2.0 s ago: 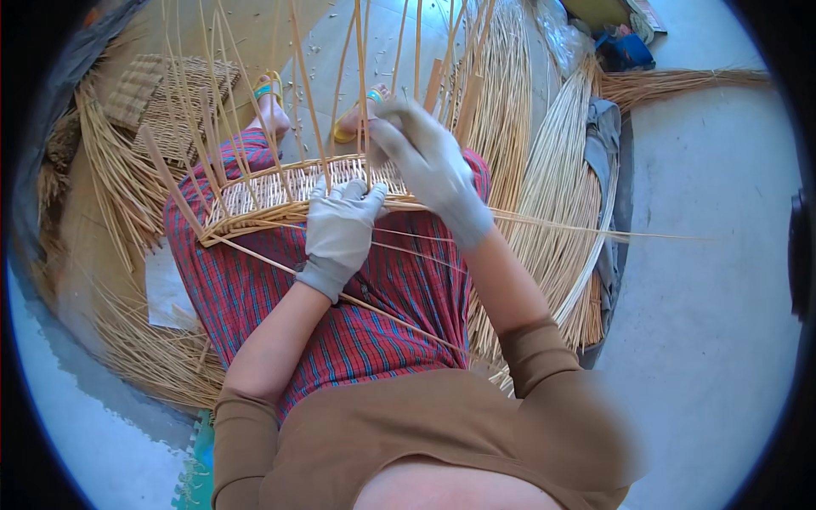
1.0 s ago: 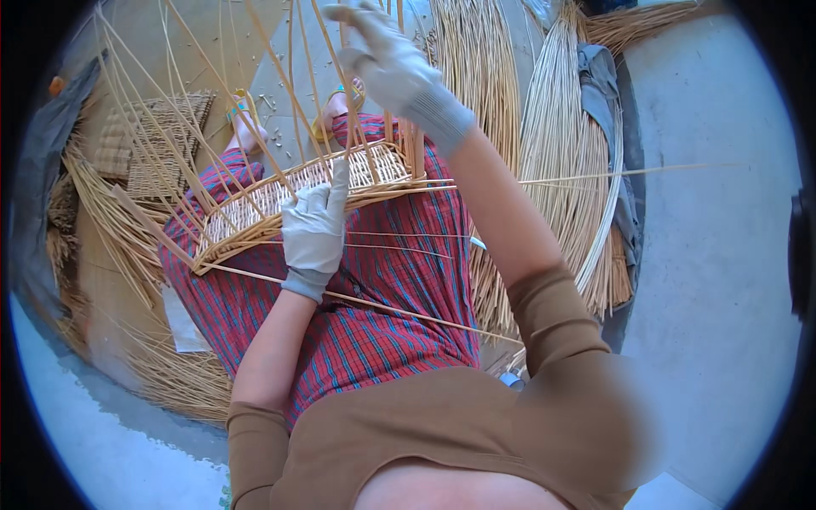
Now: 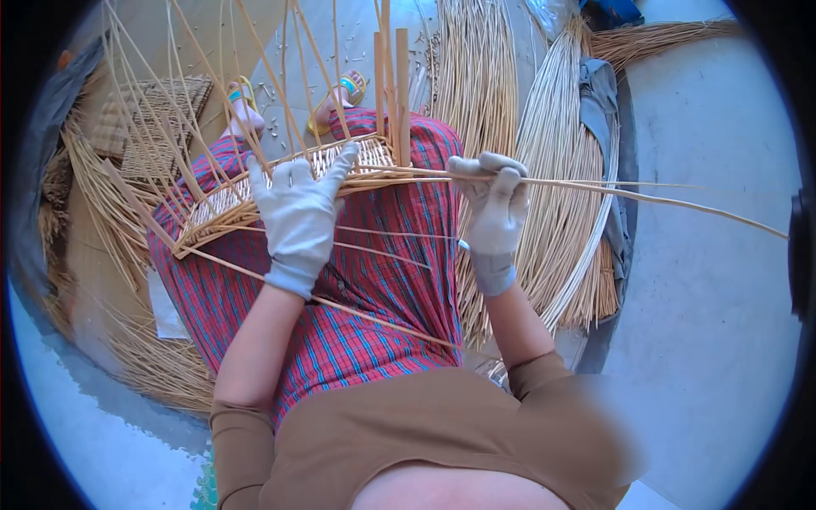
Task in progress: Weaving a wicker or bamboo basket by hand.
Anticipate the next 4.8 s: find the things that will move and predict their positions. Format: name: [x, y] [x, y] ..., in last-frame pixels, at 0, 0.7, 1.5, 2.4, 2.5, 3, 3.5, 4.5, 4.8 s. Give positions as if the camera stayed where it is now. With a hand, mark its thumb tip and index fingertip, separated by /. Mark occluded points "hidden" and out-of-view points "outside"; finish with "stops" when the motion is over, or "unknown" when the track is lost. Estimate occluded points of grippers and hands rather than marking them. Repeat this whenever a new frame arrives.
partly woven wicker basket: [288, 186] [289, 185] [291, 187] [305, 181] [303, 179] [276, 184] [273, 233] [271, 177] [268, 173]
left hand: [329, 195]/[355, 145] [354, 191]/[359, 162] [369, 201]/[372, 163] [392, 207]/[399, 178] [390, 206]/[397, 177] [397, 190]/[384, 162] [426, 308]/[407, 272] [251, 212]/[248, 200] [256, 214]/[259, 186]
right hand: [518, 170]/[489, 156] [464, 180]/[465, 159] [397, 196]/[413, 121] [434, 205]/[418, 179] [437, 197]/[420, 161] [406, 169]/[412, 89] [417, 242]/[427, 234] [140, 79]/[176, 27] [129, 51]/[136, 42]

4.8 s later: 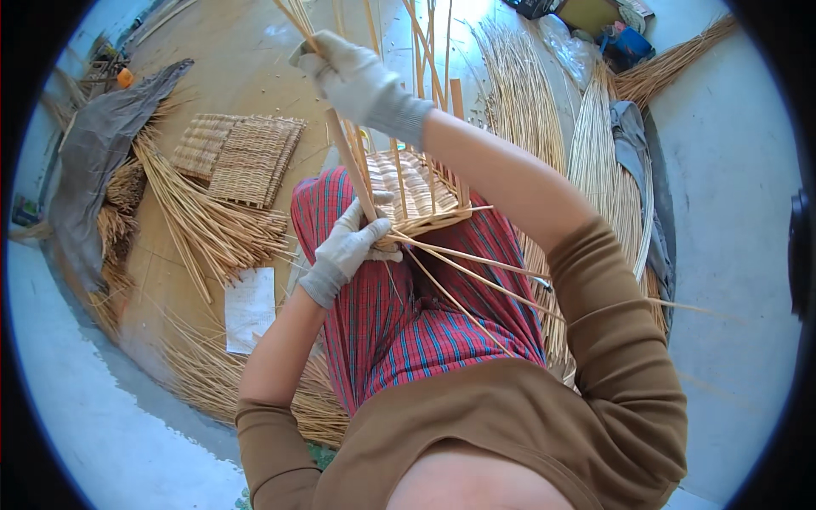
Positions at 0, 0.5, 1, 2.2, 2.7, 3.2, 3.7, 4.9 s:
left hand: [390, 219]/[390, 199] [385, 217]/[390, 209] [384, 215]/[384, 207] [397, 210]/[389, 219] [397, 199]/[384, 219] [396, 205]/[382, 217] [393, 206]/[383, 223] [359, 212]/[379, 208]
right hand: [314, 57]/[312, 53] [548, 197]/[529, 196] [456, 189]/[454, 160] [412, 223]/[386, 197] [466, 184]/[488, 163] [470, 150]/[486, 122] [359, 145]/[319, 108] [438, 204]/[442, 181]

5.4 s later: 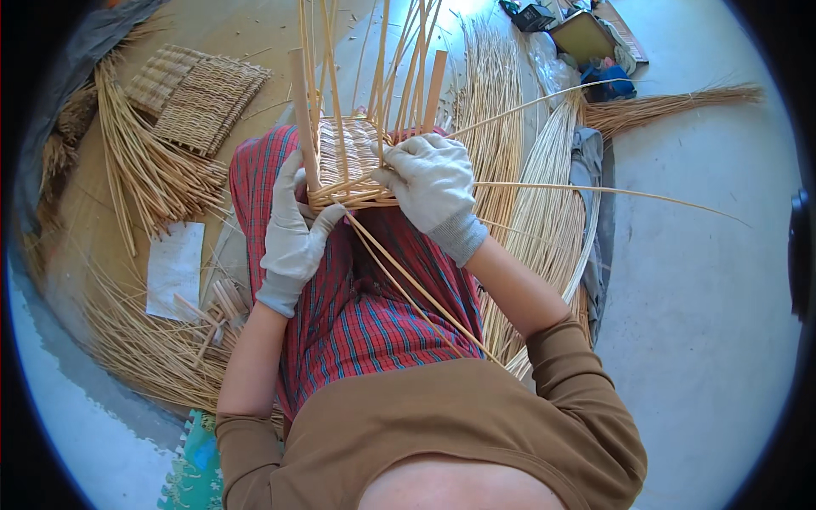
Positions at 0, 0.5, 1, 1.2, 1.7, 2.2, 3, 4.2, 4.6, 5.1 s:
partly woven wicker basket: [351, 159] [351, 157] [352, 152] [352, 154] [347, 157] [357, 154] [343, 154] [323, 157] [323, 156] [340, 148]
left hand: [340, 209]/[307, 155] [328, 214]/[343, 176] [368, 202]/[383, 170] [370, 200]/[378, 170] [356, 231]/[368, 186] [357, 200]/[369, 181] [343, 184]/[353, 162] [356, 184]/[348, 155] [353, 191]/[338, 163] [344, 166]/[334, 141]
right hand: [380, 175]/[388, 157] [380, 166]/[387, 151] [375, 149]/[383, 147] [366, 130]/[378, 131] [373, 166]/[376, 165] [473, 182]/[461, 177] [356, 111]/[392, 21] [383, 190]/[388, 152] [376, 164]/[380, 155] [383, 194]/[381, 157]

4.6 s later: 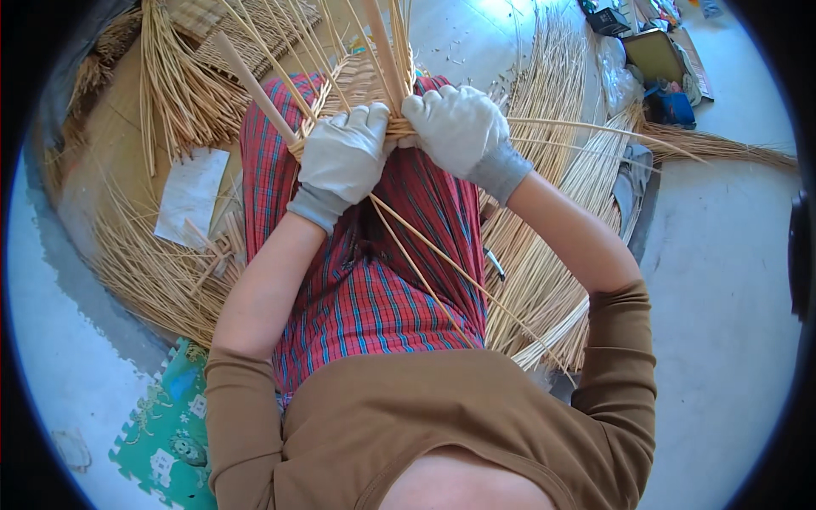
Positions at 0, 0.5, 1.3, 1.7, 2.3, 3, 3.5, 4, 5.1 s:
partly woven wicker basket: [361, 99] [381, 94] [370, 89] [369, 109] [408, 129] [397, 136] [395, 138] [397, 136] [388, 132]
left hand: [387, 143]/[376, 110] [381, 112]/[375, 83] [400, 146]/[396, 122] [349, 181]/[323, 161] [342, 184]/[329, 160] [303, 145]/[298, 130] [308, 145]/[300, 134] [308, 149]/[298, 137] [300, 137]/[303, 128]
right hand: [418, 119]/[424, 110] [419, 152]/[424, 112] [401, 112]/[385, 27] [416, 146]/[441, 102] [465, 155]/[474, 145] [390, 151]/[404, 128] [372, 120]/[380, 79] [321, 165]/[327, 109] [453, 175]/[458, 180]

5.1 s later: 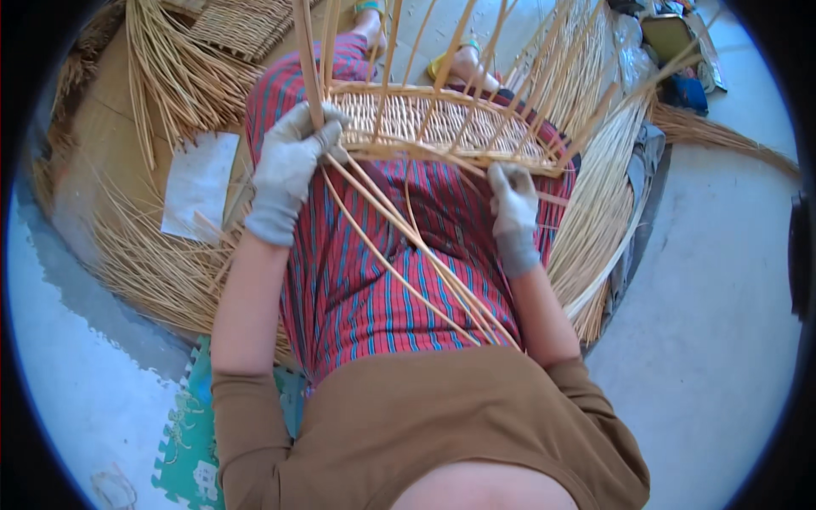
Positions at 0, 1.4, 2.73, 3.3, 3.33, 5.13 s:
left hand: [335, 131]/[337, 120] [374, 121]/[339, 135] [367, 106]/[330, 119] [366, 103]/[330, 121] [368, 101]/[331, 119] [376, 126]/[397, 108]
right hand: [492, 170]/[496, 174] [466, 119]/[503, 98] [422, 134]/[442, 84] [400, 158]/[436, 86] [397, 157]/[432, 84] [507, 75]/[522, 53]

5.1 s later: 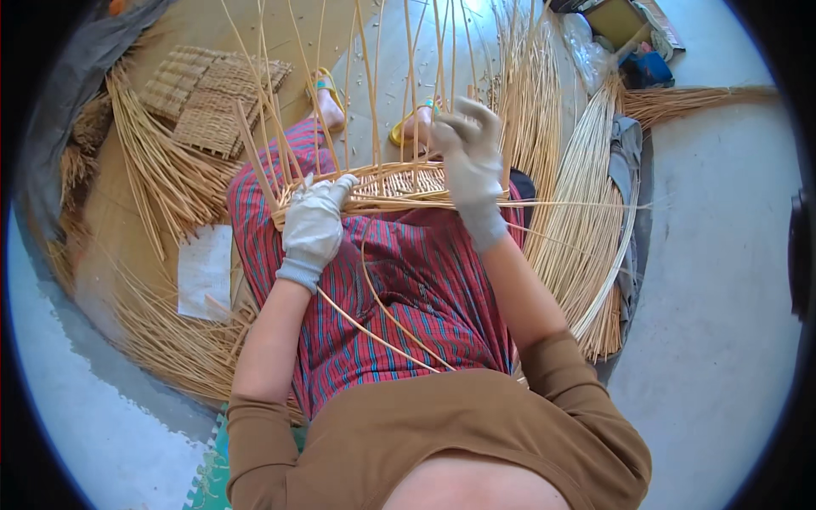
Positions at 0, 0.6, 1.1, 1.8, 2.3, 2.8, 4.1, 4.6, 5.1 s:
left hand: [336, 201]/[351, 180] [339, 197]/[346, 173] [371, 188]/[353, 168] [332, 211]/[350, 172] [344, 228]/[359, 207] [363, 212]/[377, 179] [386, 200]/[378, 190] [377, 187]/[369, 189] [411, 172]/[382, 189]
right hand: [429, 128]/[440, 101] [379, 98]/[382, 72] [472, 161]/[465, 156] [383, 211]/[392, 167] [382, 232]/[391, 204] [392, 179]/[401, 153] [451, 162]/[457, 155] [389, 124]/[423, 76] [488, 176]/[484, 174]

